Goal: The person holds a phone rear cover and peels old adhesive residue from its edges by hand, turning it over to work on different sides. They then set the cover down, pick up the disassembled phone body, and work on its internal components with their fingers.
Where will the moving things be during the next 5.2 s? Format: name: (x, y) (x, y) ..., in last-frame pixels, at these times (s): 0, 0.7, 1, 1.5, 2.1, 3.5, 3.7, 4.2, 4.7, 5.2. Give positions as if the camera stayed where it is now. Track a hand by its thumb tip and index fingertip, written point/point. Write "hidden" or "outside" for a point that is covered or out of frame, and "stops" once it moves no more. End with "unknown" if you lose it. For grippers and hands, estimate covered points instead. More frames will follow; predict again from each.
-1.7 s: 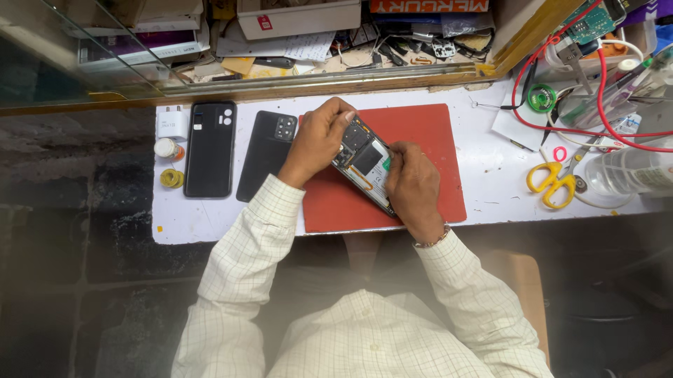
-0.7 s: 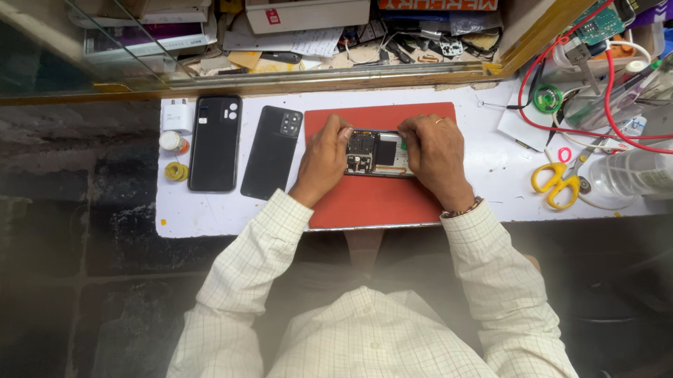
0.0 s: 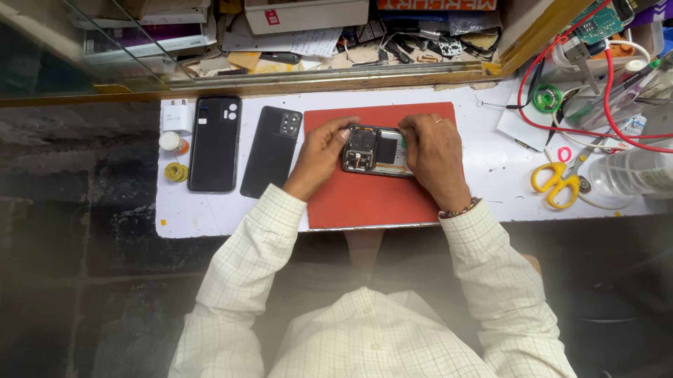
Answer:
left hand: (355, 118)/(368, 110) (365, 111)/(368, 117) (357, 116)/(371, 115) (367, 114)/(372, 117) (358, 119)/(368, 110) (342, 104)/(336, 113) (329, 213)/(326, 220) (361, 130)/(365, 123) (375, 130)/(365, 132) (392, 133)/(357, 134)
right hand: (404, 128)/(405, 126) (405, 128)/(404, 127) (405, 129)/(404, 127) (406, 130)/(404, 129) (404, 129)/(403, 128) (403, 129)/(402, 126) (400, 130)/(400, 128) (400, 126)/(401, 123) (423, 112)/(425, 111) (422, 117)/(425, 114)

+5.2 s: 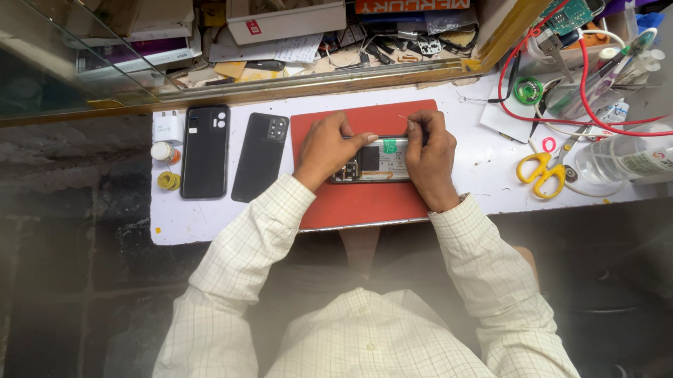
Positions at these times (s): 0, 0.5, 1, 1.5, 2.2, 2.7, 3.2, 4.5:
left hand: (381, 134)/(347, 136) (406, 137)/(354, 136) (394, 134)/(387, 134) (401, 137)/(386, 138) (398, 137)/(385, 138) (386, 133)/(391, 131) (395, 134)/(392, 131) (376, 110)/(367, 118)

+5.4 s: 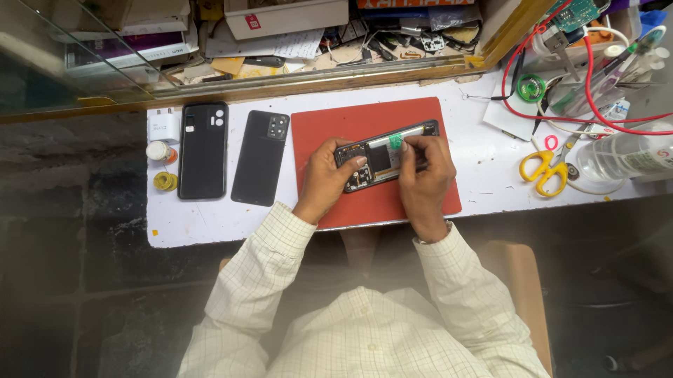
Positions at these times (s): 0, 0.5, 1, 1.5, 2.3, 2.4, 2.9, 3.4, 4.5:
thin small pick: (402, 140) (404, 139) (407, 137) (410, 136) (403, 141) (402, 141) (404, 140) (406, 138) (376, 149)
right hand: (407, 144)/(408, 142) (390, 149)/(392, 147) (402, 146)/(403, 143) (410, 142)/(410, 141) (417, 144)/(419, 142) (407, 147)/(409, 144) (400, 146)/(402, 145) (402, 144)/(402, 143) (390, 151)/(390, 150)

